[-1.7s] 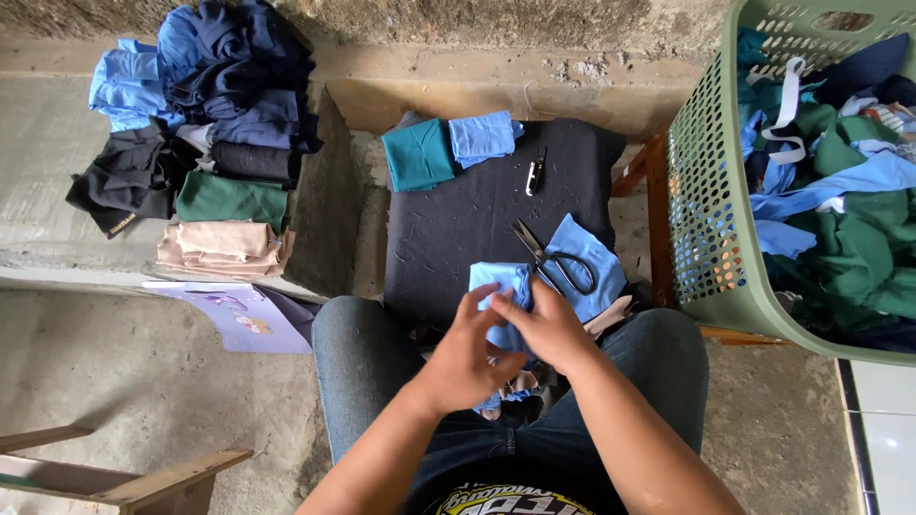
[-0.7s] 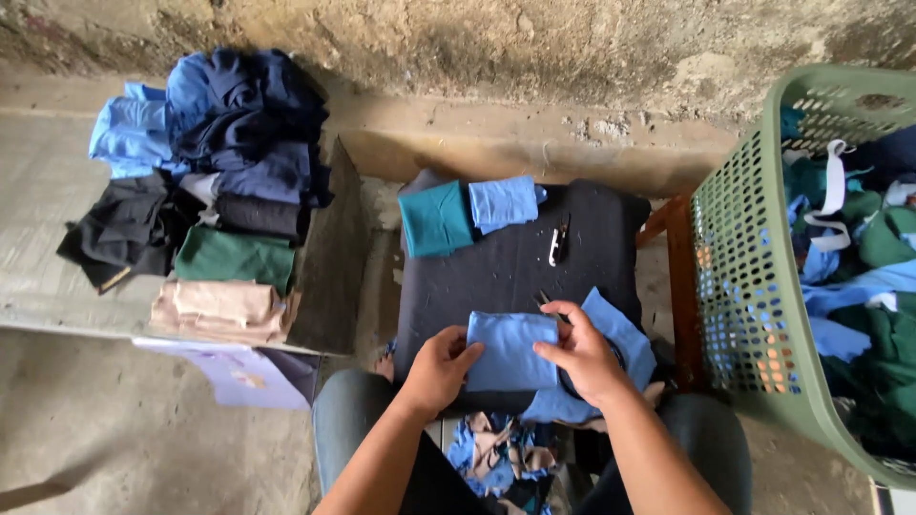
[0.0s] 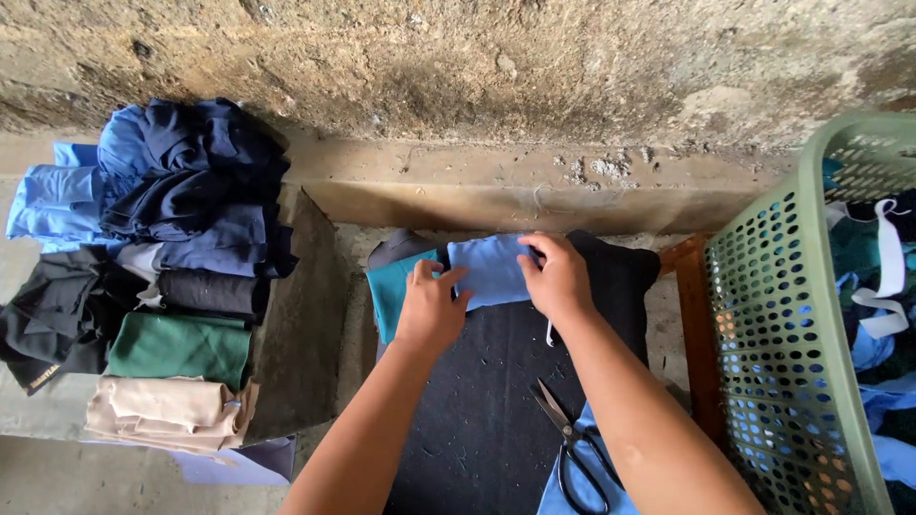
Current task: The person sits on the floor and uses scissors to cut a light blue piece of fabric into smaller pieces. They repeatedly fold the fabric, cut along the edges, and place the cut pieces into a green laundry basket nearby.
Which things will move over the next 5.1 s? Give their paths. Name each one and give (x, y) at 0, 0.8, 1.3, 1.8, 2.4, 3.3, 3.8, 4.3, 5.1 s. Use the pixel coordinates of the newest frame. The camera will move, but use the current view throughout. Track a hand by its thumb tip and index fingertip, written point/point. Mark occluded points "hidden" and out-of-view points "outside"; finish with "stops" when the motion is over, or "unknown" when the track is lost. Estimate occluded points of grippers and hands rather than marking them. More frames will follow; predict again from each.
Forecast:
irregular light blue fabric piece: (580, 479) (580, 479) (613, 482) (628, 483) outside outside (524, 486) (506, 464) (523, 511)
large black-handled scissors: (571, 436) (571, 435) (641, 441) (701, 440) (704, 449) (623, 506) (624, 458) (557, 473) (587, 487)
left hand: (465, 293)/(463, 274) (552, 484)/(548, 465) (564, 484)/(549, 459) (589, 455)/(567, 422) (612, 461)/(609, 452) outside/(504, 489) (484, 484)/(457, 415) (475, 489)/(440, 446) outside/(507, 489)
right hand: (521, 258)/(521, 241) (592, 469)/(591, 448) (654, 501)/(646, 444) (708, 462)/(709, 433) (688, 465)/(695, 428) outside/(592, 487) (583, 469)/(609, 442) (543, 505)/(564, 472) (562, 487)/(560, 483)

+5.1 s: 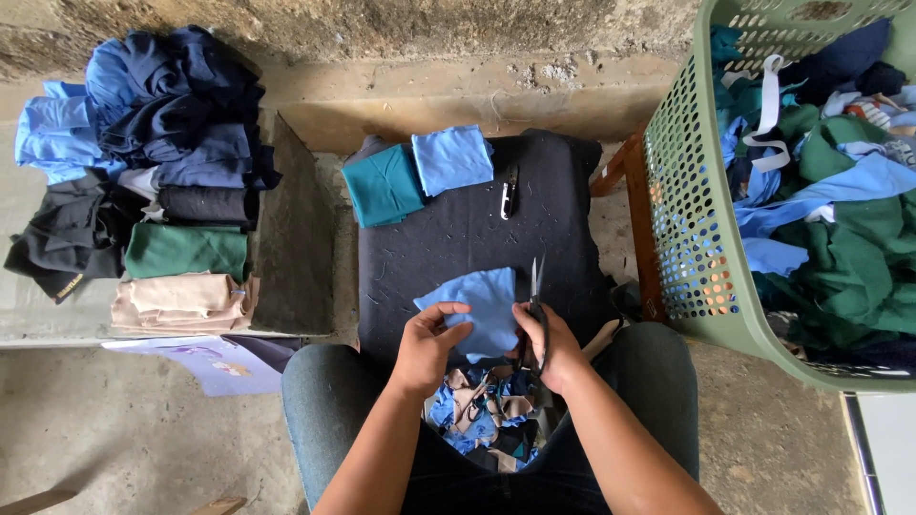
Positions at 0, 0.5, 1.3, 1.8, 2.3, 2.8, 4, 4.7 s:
irregular light blue fabric piece: (477, 310) (477, 348) (457, 350) (480, 366) (480, 384) (481, 367) (465, 378) (462, 385)
large black-handled scissors: (535, 310) (551, 313) (500, 365) (520, 370) (530, 333) (534, 321) (507, 364) (544, 345)
left hand: (470, 328)/(468, 310) (438, 357)/(453, 323) (439, 359)/(432, 324) (461, 371)/(447, 352) (465, 356)/(470, 368) (473, 367)/(472, 319) (471, 381)/(465, 348) (458, 391)/(456, 351)
right hand: (512, 304)/(514, 310) (531, 352)/(521, 302) (461, 380)/(494, 346) (499, 368)/(507, 345) (499, 358)/(506, 329) (502, 347)/(510, 313) (487, 379)/(500, 350) (514, 354)/(520, 338)

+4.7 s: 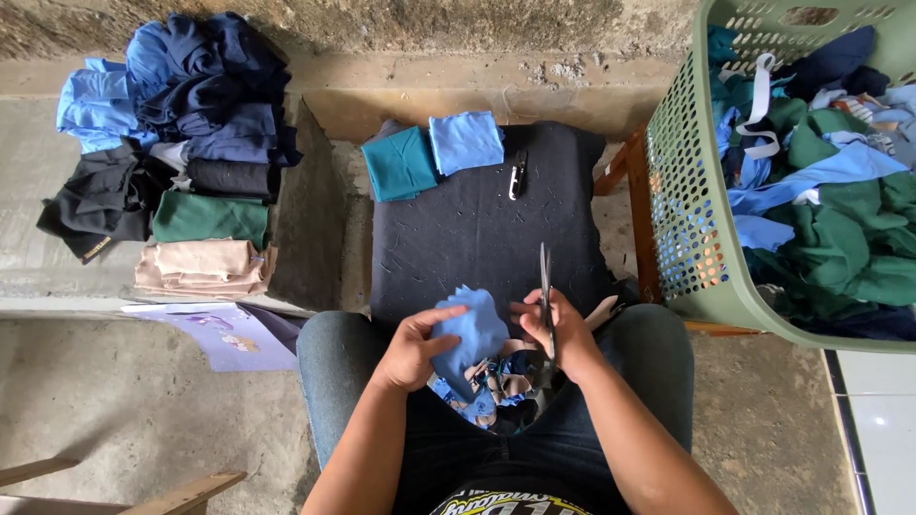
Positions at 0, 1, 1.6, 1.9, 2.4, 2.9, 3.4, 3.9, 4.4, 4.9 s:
irregular light blue fabric piece: (469, 336) (473, 255) (466, 293) (466, 295) (468, 294) (466, 294) (467, 296) (467, 296) (480, 300) (481, 302)
large black-handled scissors: (547, 308) (539, 268) (513, 303) (502, 302) (509, 299) (501, 278) (515, 278) (515, 270) (514, 266) (532, 261)
left hand: (465, 342)/(465, 305) (459, 275)/(475, 266) (467, 329)/(465, 310) (468, 332)/(459, 309) (465, 319)/(461, 297) (450, 303)/(454, 285) (443, 307)/(415, 285) (448, 297)/(401, 282) (471, 286)/(464, 267) (477, 286)/(474, 270)
right hand: (518, 313)/(524, 303) (506, 285)/(517, 253) (496, 317)/(506, 297) (489, 321)/(501, 299) (490, 310)/(502, 303) (482, 293)/(498, 276) (499, 292)/(515, 277) (492, 281)/(516, 271) (509, 283)/(517, 268) (514, 275)/(532, 267)

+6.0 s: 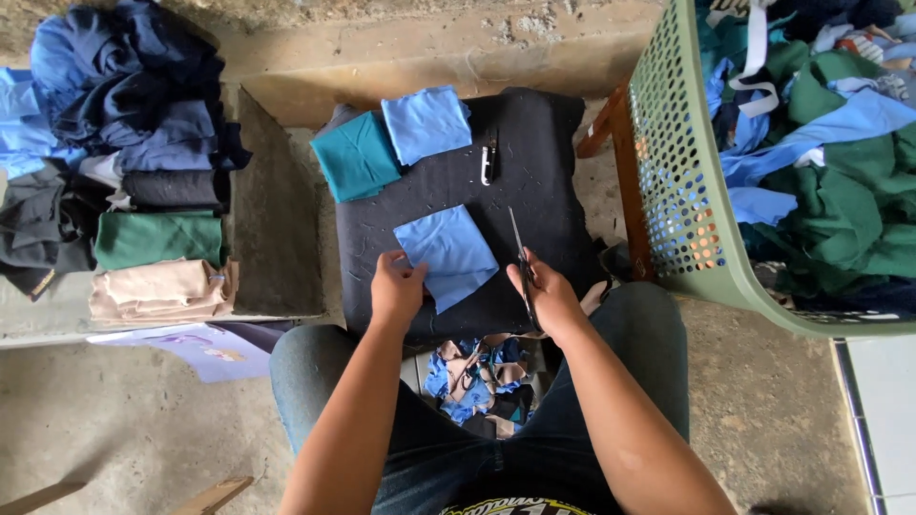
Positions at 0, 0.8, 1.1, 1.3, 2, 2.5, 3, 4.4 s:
large black-handled scissors: (524, 266) (525, 306) (522, 299) (510, 289) (510, 282) (509, 282) (509, 282) (542, 273)
left hand: (424, 264)/(403, 258) (470, 285)/(454, 245) (486, 267)/(464, 228) (487, 266)/(465, 226) (487, 252)/(466, 217) (486, 250)/(466, 216) (485, 251)/(466, 216) (483, 282)/(470, 227)
right hand: (510, 269)/(522, 257) (518, 331)/(552, 285) (513, 325)/(546, 278) (498, 315)/(532, 274) (495, 305)/(538, 266) (495, 304)/(537, 267) (504, 304)/(536, 271) (537, 297)/(566, 265)

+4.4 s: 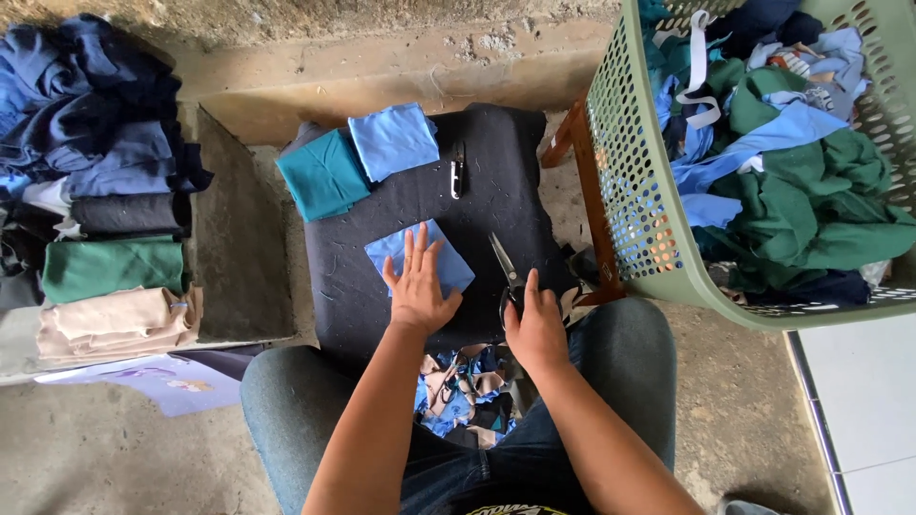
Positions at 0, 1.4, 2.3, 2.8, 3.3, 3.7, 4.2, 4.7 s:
large black-handled scissors: (512, 280) (506, 297) (477, 283) (469, 274) (469, 273) (473, 271) stops
left hand: (455, 292)/(440, 239) (445, 266)/(445, 264) (450, 256)/(450, 256) (445, 262)/(441, 239) (446, 267)/(434, 229) stops
right hand: (509, 305)/(534, 272) (495, 329)/(533, 278) (469, 308)/(499, 269) (462, 301)/(494, 257) (456, 296)/(491, 252) (461, 292)/(494, 253) (467, 289)/(496, 255) (474, 287)/(494, 255)

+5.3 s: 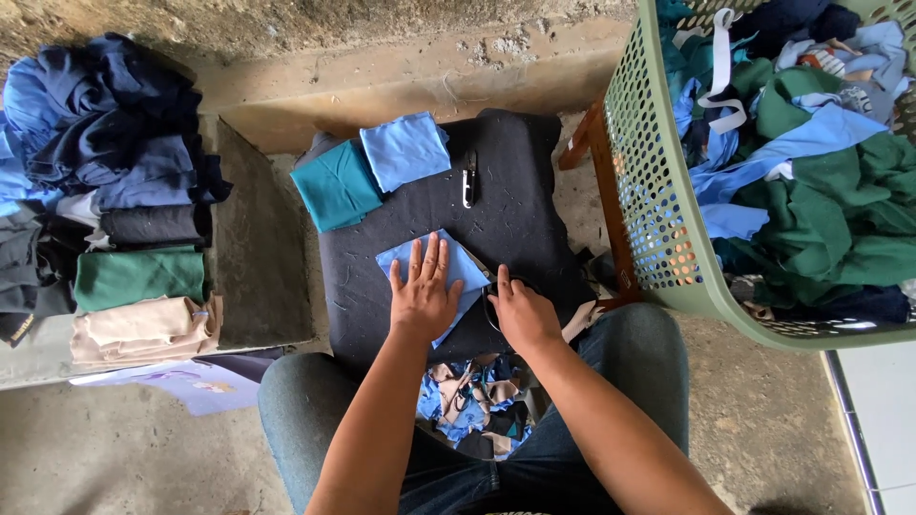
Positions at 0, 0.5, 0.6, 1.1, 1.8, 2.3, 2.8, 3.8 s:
large black-handled scissors: (490, 282) (517, 258) (517, 259) (518, 262) (507, 279) (485, 277) (476, 267) (471, 264)
left hand: (458, 282)/(445, 242) (468, 305)/(444, 242) (462, 305)/(446, 249) (442, 294)/(446, 289) (432, 230)/(438, 235) (436, 250)/(450, 249) (436, 274)/(447, 271) (442, 289)/(444, 257)
right hand: (490, 298)/(505, 267) (513, 285)/(537, 246) (512, 289)/(540, 242) (510, 294)/(542, 247) (504, 309)/(530, 260) (483, 295)/(504, 256) (475, 289)/(495, 247) (473, 289)/(490, 252)

